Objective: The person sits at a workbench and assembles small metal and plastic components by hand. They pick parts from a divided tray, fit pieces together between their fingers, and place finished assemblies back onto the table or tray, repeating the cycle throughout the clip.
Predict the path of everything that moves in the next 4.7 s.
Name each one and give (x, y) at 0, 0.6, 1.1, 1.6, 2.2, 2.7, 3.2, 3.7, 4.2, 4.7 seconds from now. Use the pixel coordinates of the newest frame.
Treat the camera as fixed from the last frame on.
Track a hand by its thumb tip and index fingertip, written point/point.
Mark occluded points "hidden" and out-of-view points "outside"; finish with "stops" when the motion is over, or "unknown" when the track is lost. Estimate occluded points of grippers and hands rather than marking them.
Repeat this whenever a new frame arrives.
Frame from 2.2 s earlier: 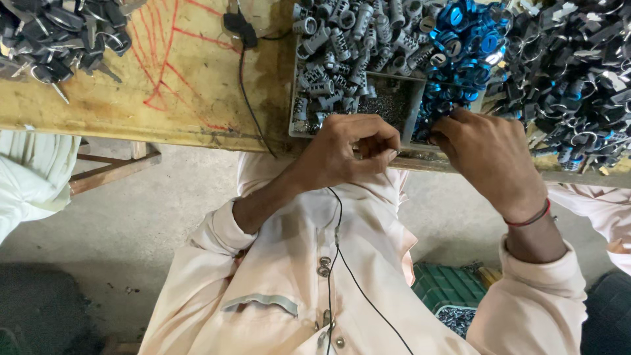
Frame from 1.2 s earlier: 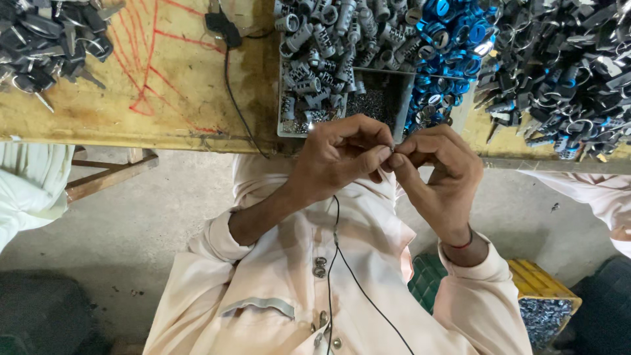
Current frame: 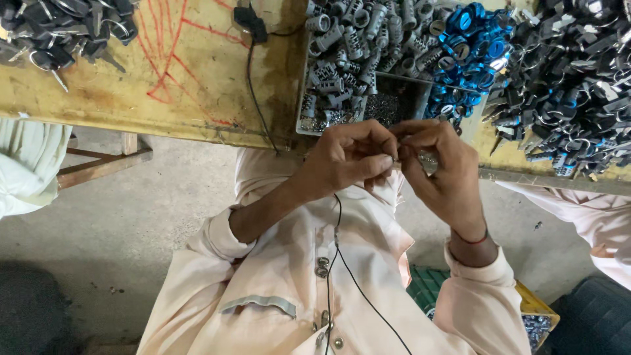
grey lock cylinder: (398, 158) (376, 157) (380, 156) (396, 176) (393, 172) (388, 161) (377, 158) (388, 157) (383, 154) (394, 154)
left hand: (386, 163)/(390, 158) (383, 158)/(379, 156) (386, 160)/(380, 151) (385, 186)/(393, 173) (390, 184)/(397, 168) (380, 176)/(386, 159) (374, 166)/(379, 153) (376, 165)/(388, 160) (370, 162)/(382, 155) (383, 166)/(394, 155)
right hand: (402, 144)/(410, 135) (411, 150)/(405, 135) (405, 166)/(396, 145) (401, 99)/(412, 103) (446, 128)/(468, 123) unknown

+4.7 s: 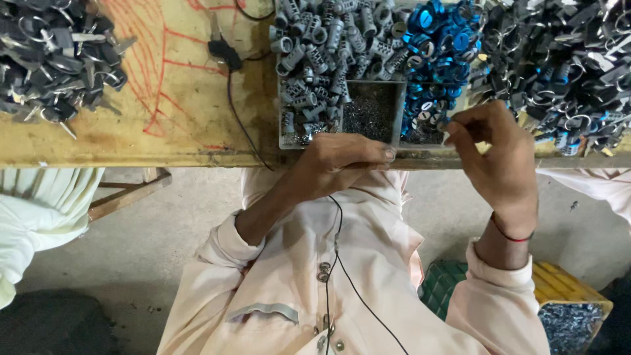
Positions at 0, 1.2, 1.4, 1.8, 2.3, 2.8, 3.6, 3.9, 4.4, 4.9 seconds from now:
grey lock cylinder: (387, 155) (388, 170) (383, 186) (379, 166) (375, 161) (417, 153) (463, 134) (559, 31) hidden hidden
blue lock cap: (446, 131) (393, 171) (388, 188) (388, 170) (385, 164) (427, 156) (470, 136) (571, 42) hidden hidden
bunch of black-headed keys: hidden hidden hidden (498, 99) (494, 92) (534, 132) (489, 136) (568, 61) hidden hidden
left hand: (379, 168)/(386, 156) (380, 187)/(394, 169) (389, 194)/(399, 172) (383, 176)/(392, 159) (376, 169)/(389, 153) (420, 166)/(430, 145) (461, 140)/(486, 113) (433, 150)/(437, 118) (321, 146)/(324, 139) (323, 141)/(325, 139)
right hand: (453, 127)/(461, 122) (401, 177)/(404, 151) (391, 182)/(395, 155) (496, 104)/(499, 80) (480, 93)/(491, 83) (585, 122)/(572, 119) (488, 139)/(476, 97) (594, 72)/(578, 65) (371, 140)/(379, 133) (377, 132)/(388, 127)

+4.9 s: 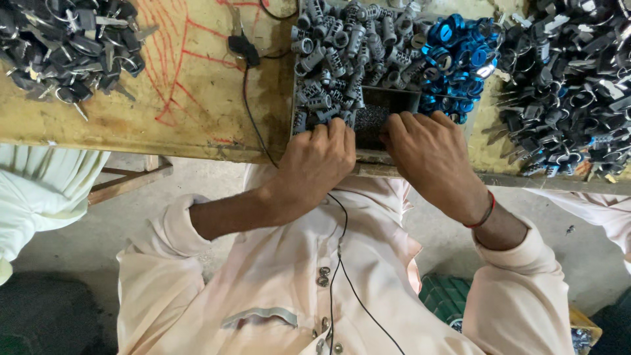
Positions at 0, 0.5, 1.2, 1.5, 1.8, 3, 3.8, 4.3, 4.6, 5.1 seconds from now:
small metal lock shutter: hidden hidden hidden hidden hidden (389, 145) (387, 145) (393, 157) (398, 164) (396, 162)
left hand: (331, 144)/(332, 142) (334, 145)/(337, 142) (338, 147)/(335, 144) (338, 147)/(333, 138) (335, 144)/(342, 124) (386, 146)/(383, 135) (377, 146)/(383, 137) (385, 157)/(389, 157) (384, 165)/(395, 158) (384, 162)/(391, 164)
right hand: (385, 140)/(396, 135) (389, 143)/(391, 132) (395, 144)/(392, 132) (396, 144)/(394, 134) (409, 134)/(404, 127) (405, 145)/(403, 142) (399, 146)/(397, 138) (404, 153)/(406, 149) (401, 163)/(409, 152) (403, 156)/(406, 153)

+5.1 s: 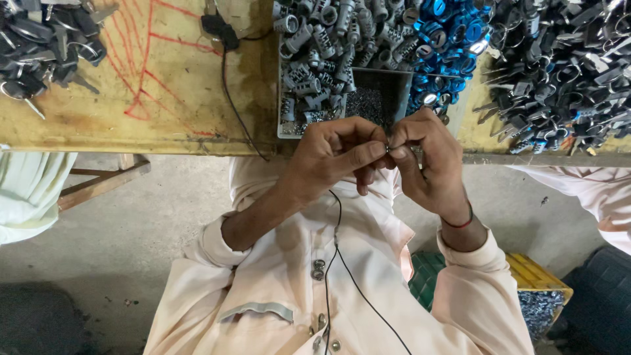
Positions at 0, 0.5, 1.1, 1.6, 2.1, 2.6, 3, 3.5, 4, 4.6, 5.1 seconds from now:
small metal lock shutter: (387, 147) (378, 150) (380, 139) (384, 141) (393, 142) (390, 145) (387, 147) (376, 147) (377, 162) (386, 169) (377, 161)
left hand: (375, 147)/(382, 149) (371, 153)/(371, 146) (375, 141)/(375, 134) (380, 144)/(378, 138) (385, 141)/(388, 133) (379, 148)/(384, 139) (377, 147)/(381, 139) (372, 152)/(374, 149) (368, 163)/(373, 161) (380, 173)/(382, 169) (369, 160)/(374, 160)
right hand: (393, 140)/(397, 137) (385, 149)/(390, 126) (426, 128)/(439, 126) (428, 129)/(436, 125) (404, 144)/(412, 138) (391, 151)/(400, 142) (391, 150)/(400, 142) (383, 155)/(383, 149) (386, 156)/(393, 137) (413, 80)/(410, 73) (388, 158)/(397, 124)

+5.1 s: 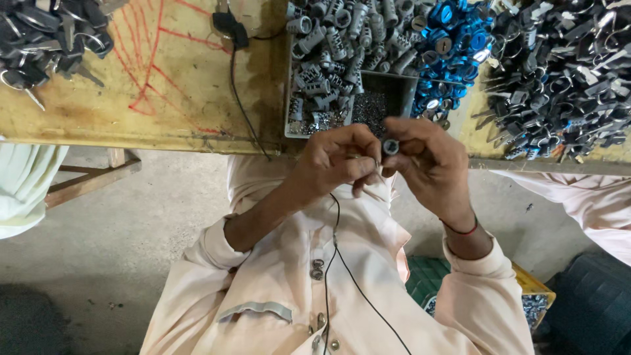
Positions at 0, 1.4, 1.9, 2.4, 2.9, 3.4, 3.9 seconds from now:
grey lock cylinder: (390, 147) (387, 173) (396, 165) (390, 163) (386, 169) (382, 189) (383, 176)
blue lock cap: hidden (421, 115) (434, 145) (400, 164) (393, 169) (392, 193) (393, 181)
left hand: (371, 162)/(375, 162) (380, 177)/(386, 168) (389, 176)/(395, 169) (370, 177)/(386, 168) (370, 184)/(380, 174) (384, 199)/(396, 184) (388, 189)/(399, 170)
right hand: (388, 160)/(398, 128) (431, 121)/(438, 118) (438, 145)/(439, 135) (406, 174)/(400, 156) (398, 169)/(405, 166) (417, 176)/(415, 158) (610, 108)/(610, 97)

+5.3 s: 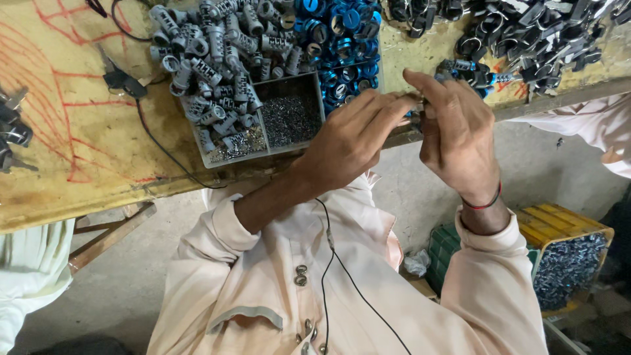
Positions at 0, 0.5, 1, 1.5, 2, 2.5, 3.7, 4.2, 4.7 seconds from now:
grey lock cylinder: (402, 112) (402, 108) (404, 120) (516, 25) hidden hidden hidden hidden hidden
blue lock cap: (409, 113) (409, 109) (411, 120) (540, 30) hidden hidden hidden hidden hidden
bunch of keys with lock cylinders: (424, 106) (427, 102) (434, 91) (485, 64) (422, 70) stops
small metal lock shutter: hidden hidden hidden hidden hidden hidden (320, 130) (320, 138) (324, 153)
left hand: (384, 130)/(407, 98) (405, 123)/(414, 91) (401, 130)/(417, 100) (387, 136)/(374, 75) (266, 165)/(267, 153) (260, 142)/(262, 137) (308, 129)/(309, 118) (310, 138)/(314, 130) (315, 153)/(321, 143)
right hand: (431, 108)/(416, 70) (437, 95)/(438, 63) (437, 112)/(435, 95) (534, 55)/(570, 4) (528, 82)/(528, 57) (316, 125)/(326, 117) (330, 139)/(331, 131) (331, 144)/(331, 141) (332, 155)/(332, 147)

